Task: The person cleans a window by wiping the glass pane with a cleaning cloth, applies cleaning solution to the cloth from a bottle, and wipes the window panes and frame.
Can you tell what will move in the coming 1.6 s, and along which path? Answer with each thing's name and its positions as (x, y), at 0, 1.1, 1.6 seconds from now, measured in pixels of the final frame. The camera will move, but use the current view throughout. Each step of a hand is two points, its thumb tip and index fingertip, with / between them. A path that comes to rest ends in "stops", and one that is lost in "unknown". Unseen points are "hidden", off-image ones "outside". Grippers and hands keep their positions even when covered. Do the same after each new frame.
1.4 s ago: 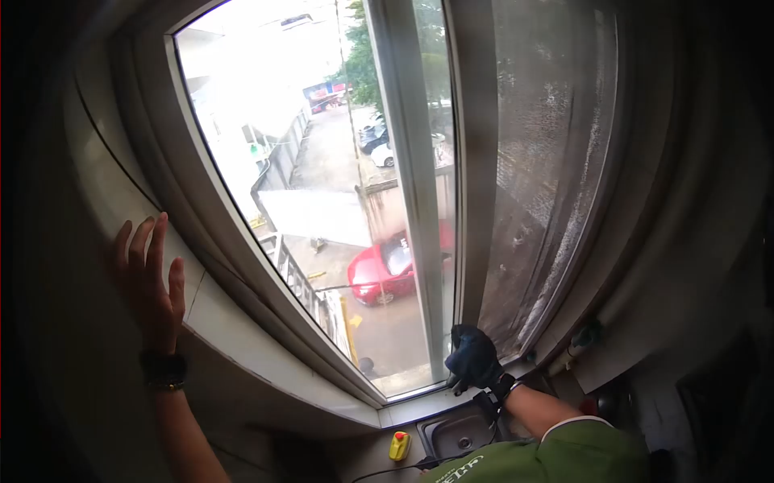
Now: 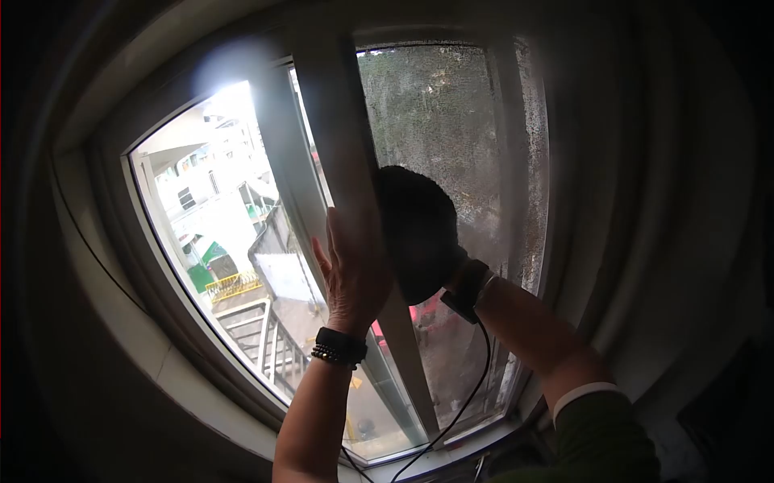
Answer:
dark cleaning cloth: (415, 229) (507, 91) (528, 155)
left hand: (377, 257)/(367, 218) (383, 264)/(350, 216) unknown
right hand: (382, 217)/(385, 201) (492, 80)/(504, 74) (514, 130)/(517, 127)

